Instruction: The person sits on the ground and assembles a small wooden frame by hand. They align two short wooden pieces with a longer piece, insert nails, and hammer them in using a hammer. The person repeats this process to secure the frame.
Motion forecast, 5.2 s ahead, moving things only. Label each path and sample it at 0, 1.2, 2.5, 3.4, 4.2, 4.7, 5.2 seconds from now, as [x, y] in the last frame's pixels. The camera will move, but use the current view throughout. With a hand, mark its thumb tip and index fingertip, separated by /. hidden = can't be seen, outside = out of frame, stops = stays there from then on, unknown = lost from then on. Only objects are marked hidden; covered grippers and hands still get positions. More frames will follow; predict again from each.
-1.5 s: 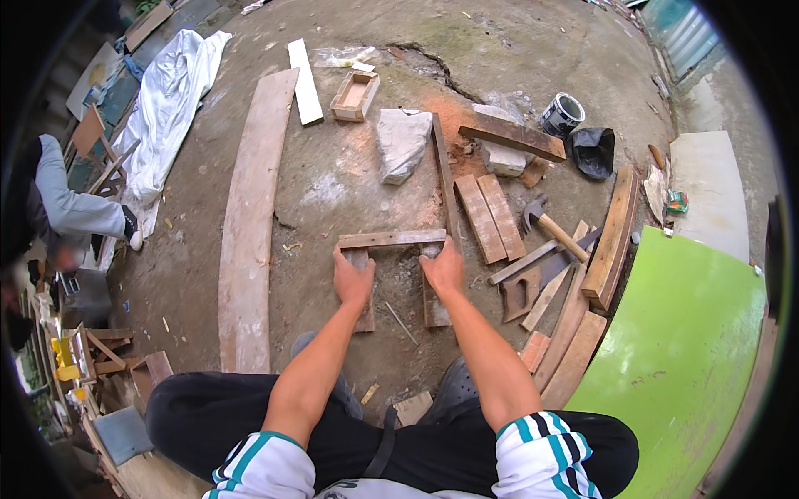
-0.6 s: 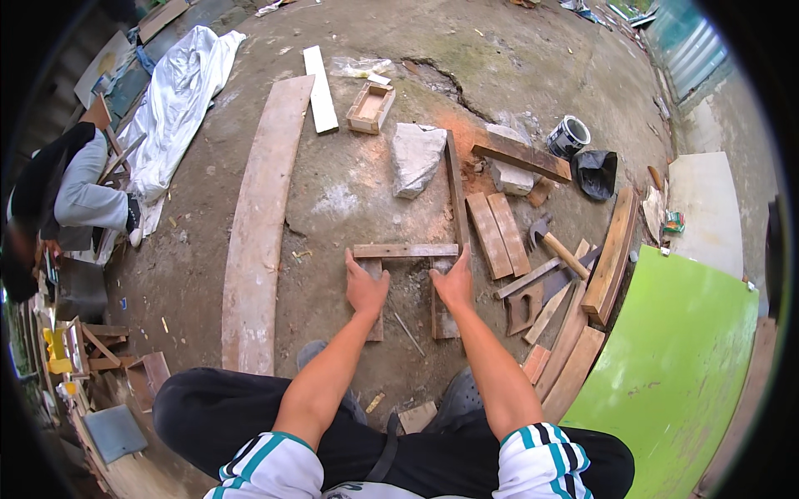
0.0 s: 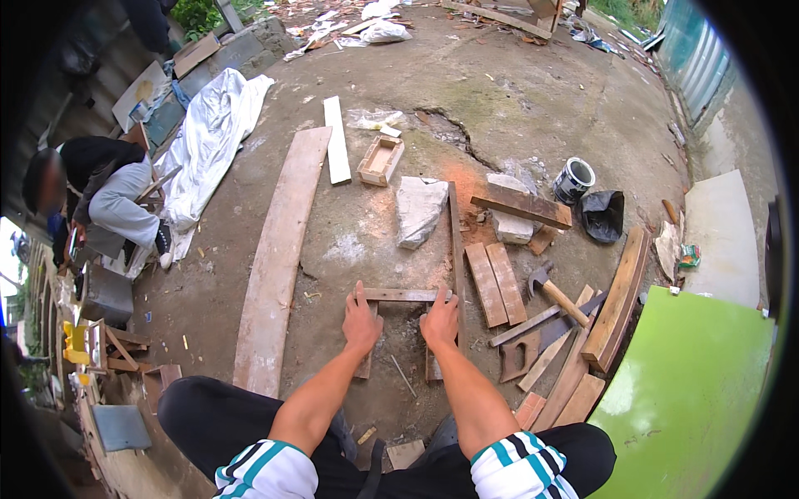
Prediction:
narrow wooden strip: [402, 294] [389, 257] [394, 256] [389, 255] [380, 256] stops
short wooden block: [365, 343] [346, 288] [347, 286] [346, 286] [347, 269] stops
short wooden block: [434, 344] [396, 301] [396, 307] [400, 305] [424, 265] stops
left hand: [379, 319]/[357, 282] [368, 277]/[359, 239] [370, 266]/[354, 230] [371, 261]/[347, 238] [530, 281]/[527, 265] [522, 282]/[519, 269] [522, 285]/[520, 270]
right hand: [426, 317]/[447, 287] [410, 285]/[440, 261] [402, 280]/[446, 269] [423, 277]/[447, 264] [551, 292]/[554, 294] [593, 244]/[593, 244] [595, 227]/[596, 225]

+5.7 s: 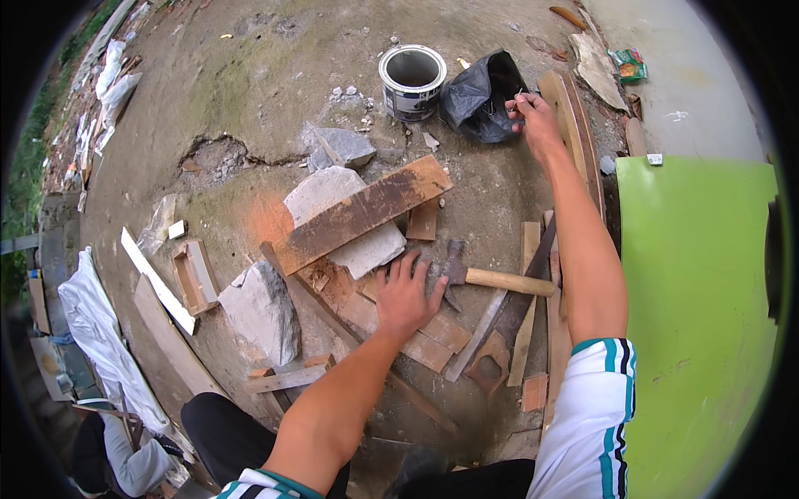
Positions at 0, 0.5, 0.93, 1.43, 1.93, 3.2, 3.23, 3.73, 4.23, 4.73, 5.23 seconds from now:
short wooden block: [275, 397] [275, 397] [275, 397] [288, 409] [290, 402] [277, 397] stops
short wooden block: [320, 364] [320, 364] [320, 364] [347, 400] [340, 403] stops
small metal nail: [519, 94] [491, 278] hidden hidden hidden hidden hidden hidden hidden hidden hidden
left hand: [443, 281]/[426, 260] [425, 268]/[419, 243] [294, 326]/[290, 319] [293, 378]/[242, 359] [292, 379]/[259, 363] [326, 368]/[320, 358] [326, 369]/[320, 358] [327, 371]/[320, 360] [338, 362]/[330, 345] stops
right hand: [515, 96]/[511, 96] [497, 288]/[491, 269] [383, 339]/[398, 324] [335, 373]/[366, 344] [333, 378]/[359, 347] [344, 364]/[336, 347] [344, 364]/[336, 348] [349, 367]/[344, 344] [338, 383]/[361, 353] [336, 388]/[360, 350] [335, 386]/[355, 349]

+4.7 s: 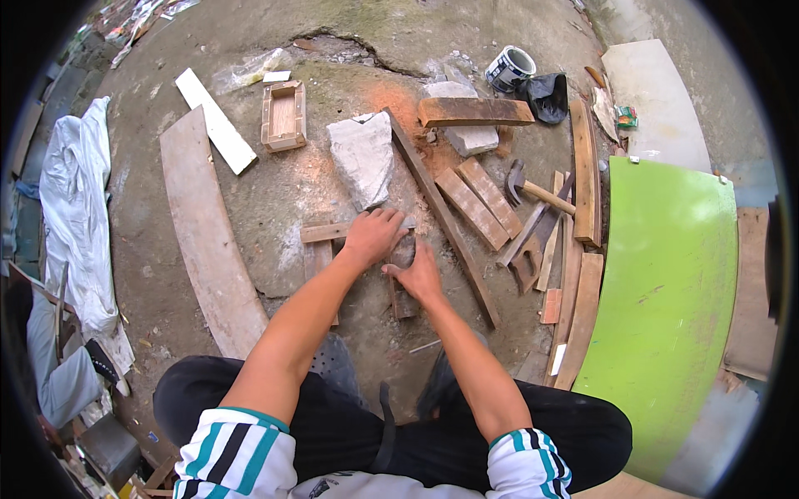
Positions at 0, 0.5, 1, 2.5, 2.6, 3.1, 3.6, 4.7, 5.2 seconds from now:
narrow wooden strip: [345, 230] [339, 230] [333, 233] [334, 238] stops
right hand: [385, 270]/[419, 235] [384, 268]/[416, 232] [383, 268]/[417, 232] [387, 265]/[416, 230] [387, 263]/[416, 228] [388, 260]/[415, 225] [396, 246]/[420, 221] [408, 227]/[415, 217] [410, 236]/[419, 218]

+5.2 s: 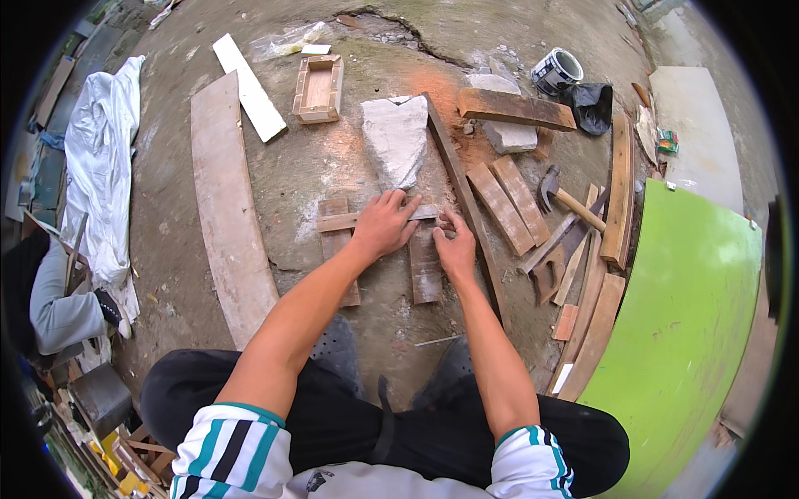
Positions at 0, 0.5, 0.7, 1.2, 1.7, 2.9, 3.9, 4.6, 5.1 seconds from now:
claw hammer with wooden handle: [569, 202] [569, 202] [569, 202] [569, 202] [569, 202] [569, 202] [569, 202] [562, 208] [549, 214]
small metal nail: [439, 221] [444, 206] [439, 206] [433, 204] stops
left hand: [415, 223]/[419, 197] [415, 223]/[418, 204] [416, 223]/[419, 204] [416, 222]/[418, 204] [416, 221]/[420, 203] [416, 219]/[418, 201] [424, 205]/[423, 199] stops
right hand: [433, 227]/[445, 210] [448, 204]/[447, 199] [443, 202]/[445, 200] [438, 205]/[442, 201] [434, 206]/[437, 201] [433, 206]/[438, 200] [447, 200]/[448, 186] [556, 211]/[563, 203] [531, 196]/[537, 211]

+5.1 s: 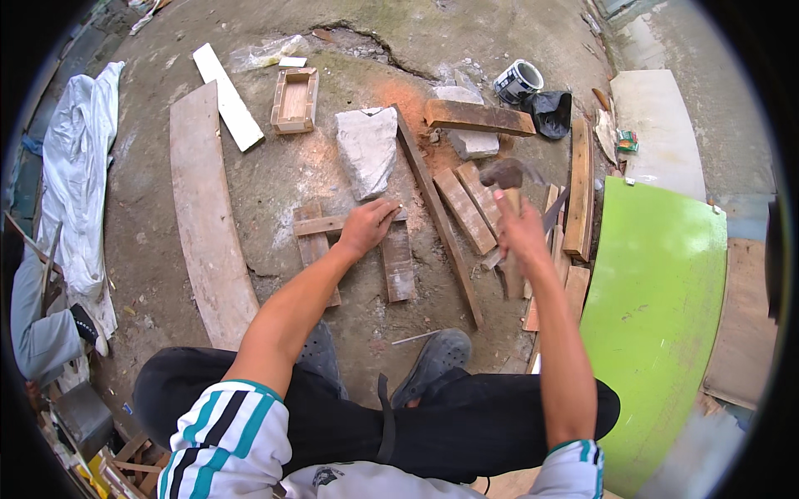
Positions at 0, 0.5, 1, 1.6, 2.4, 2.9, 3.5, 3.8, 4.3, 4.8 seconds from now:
claw hammer with wooden handle: [512, 210] [434, 230] [425, 232] [418, 237] [424, 231] [435, 236] stops
right hand: [495, 195]/[501, 209] [419, 226]/[432, 226] [415, 230]/[428, 224] [409, 235]/[425, 224] [412, 234]/[425, 224] [421, 236]/[435, 234] [418, 236]/[428, 234] [414, 234]/[419, 235] [416, 236]/[425, 231] [418, 237]/[428, 232]

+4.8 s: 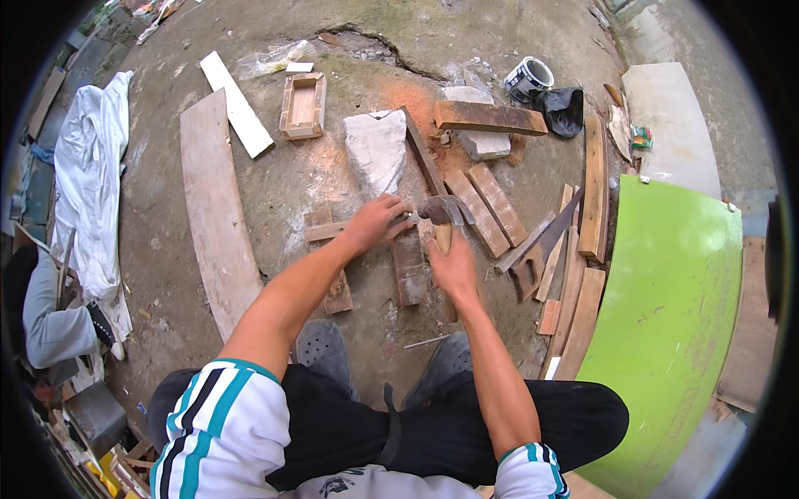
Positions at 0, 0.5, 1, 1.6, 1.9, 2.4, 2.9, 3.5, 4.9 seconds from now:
narrow wooden strip: [345, 228] [344, 229] [345, 228] [345, 229] [345, 229] [345, 229] [345, 228] [336, 230] [387, 228]
left hand: [410, 224]/[408, 210] [409, 225]/[405, 215] [407, 222]/[404, 215] [410, 227]/[402, 209] [412, 227]/[400, 208] [410, 228]/[397, 212] [411, 227]/[397, 211] [398, 231]/[390, 212] [376, 225]/[376, 222]
right hand: [429, 240]/[440, 235] [426, 240]/[434, 241] [425, 241]/[438, 240] [420, 236]/[432, 230] [425, 235]/[436, 226] [421, 243]/[431, 233] [424, 246]/[437, 233] [422, 251]/[433, 246] [423, 223]/[438, 224]

